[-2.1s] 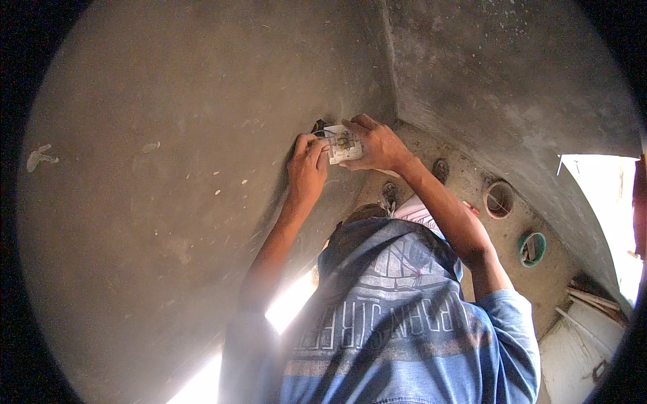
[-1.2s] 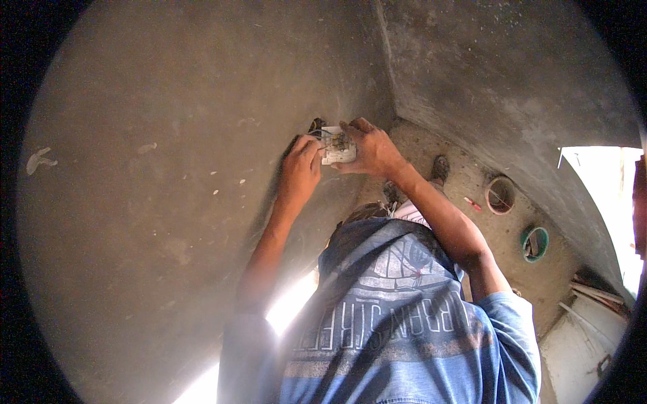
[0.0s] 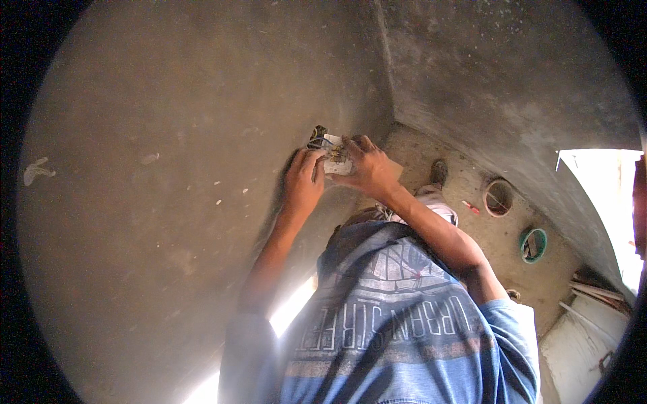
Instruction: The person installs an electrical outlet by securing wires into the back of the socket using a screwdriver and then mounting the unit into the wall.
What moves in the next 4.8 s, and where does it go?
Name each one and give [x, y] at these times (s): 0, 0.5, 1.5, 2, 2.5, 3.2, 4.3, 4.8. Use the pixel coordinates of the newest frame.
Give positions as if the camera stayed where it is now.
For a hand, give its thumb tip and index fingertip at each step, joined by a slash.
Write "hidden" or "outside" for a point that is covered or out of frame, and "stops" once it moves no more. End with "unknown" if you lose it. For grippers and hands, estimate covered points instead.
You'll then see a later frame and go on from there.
left hand: [322, 163]/[322, 155] [321, 173]/[326, 163] [323, 167]/[325, 160] [322, 168]/[324, 160] [320, 170]/[320, 163] [325, 171]/[323, 162] [316, 152]/[340, 143] [307, 152]/[331, 143]
right hand: [336, 178]/[346, 136] [340, 174]/[348, 133] [341, 175]/[346, 133] [342, 176]/[344, 132] [337, 180]/[345, 135] [340, 179]/[348, 136] [356, 173]/[365, 133] [451, 236]/[448, 234]

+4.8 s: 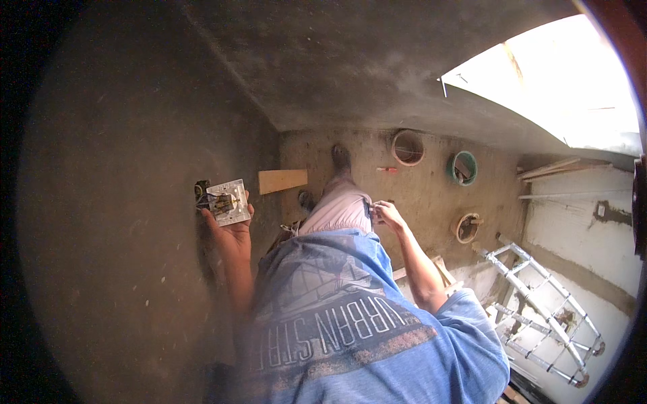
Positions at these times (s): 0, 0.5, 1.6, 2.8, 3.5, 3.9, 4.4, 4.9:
white square electrical socket: [228, 202] [226, 200] [235, 199] [235, 198] [237, 195] stops
green and black screwdriver: hidden hidden hidden hidden [362, 195] [279, 189] [214, 201] [215, 194]
left hand: [202, 213]/[218, 191] [207, 211]/[225, 189] [214, 210]/[229, 189] [214, 210]/[227, 190] [215, 203]/[230, 186] stops
right hand: [372, 206]/[369, 206] [372, 215]/[372, 216] [381, 222]/[382, 226] [376, 206]/[379, 209] [354, 195]/[348, 196] [322, 193]/[285, 173] [237, 194]/[213, 179] [214, 187]/[216, 160]

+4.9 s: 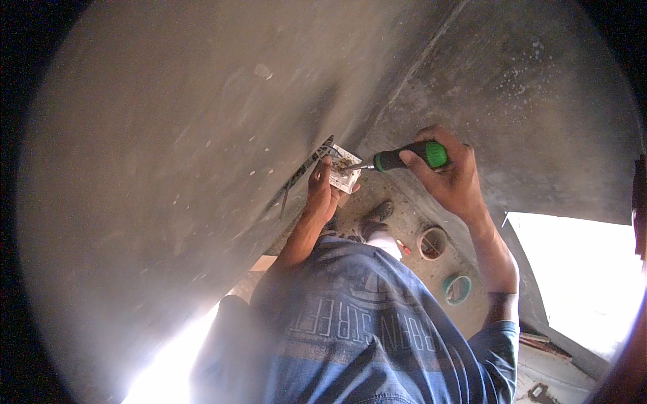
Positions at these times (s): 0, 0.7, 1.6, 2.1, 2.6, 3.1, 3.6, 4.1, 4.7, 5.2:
green and black screwdriver: [396, 160] [395, 158] [380, 157] [377, 158] [371, 162] [372, 158] [375, 154] [373, 154] [373, 148] [380, 152]
right hand: [408, 156]/[418, 144] [408, 152]/[418, 144] [396, 161]/[385, 132] [384, 162]/[370, 120] [387, 170]/[367, 131] [383, 168]/[370, 134] [390, 162]/[371, 138] [399, 167]/[377, 146] [402, 156]/[377, 137] [403, 165]/[386, 137]

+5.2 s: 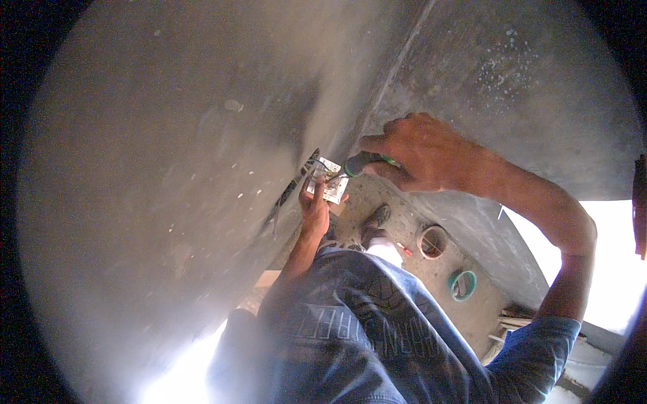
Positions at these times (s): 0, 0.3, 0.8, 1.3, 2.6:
green and black screwdriver: [359, 164] [360, 164] [356, 173] [351, 174] [409, 282]
left hand: [322, 177]/[327, 171] [322, 178]/[326, 170] [319, 176]/[327, 169] [321, 177]/[325, 170] [330, 217]/[335, 216]
right hand: [382, 173]/[364, 148] [382, 173]/[363, 151] [384, 179]/[364, 168] [374, 177]/[359, 170] [409, 281]/[408, 277]

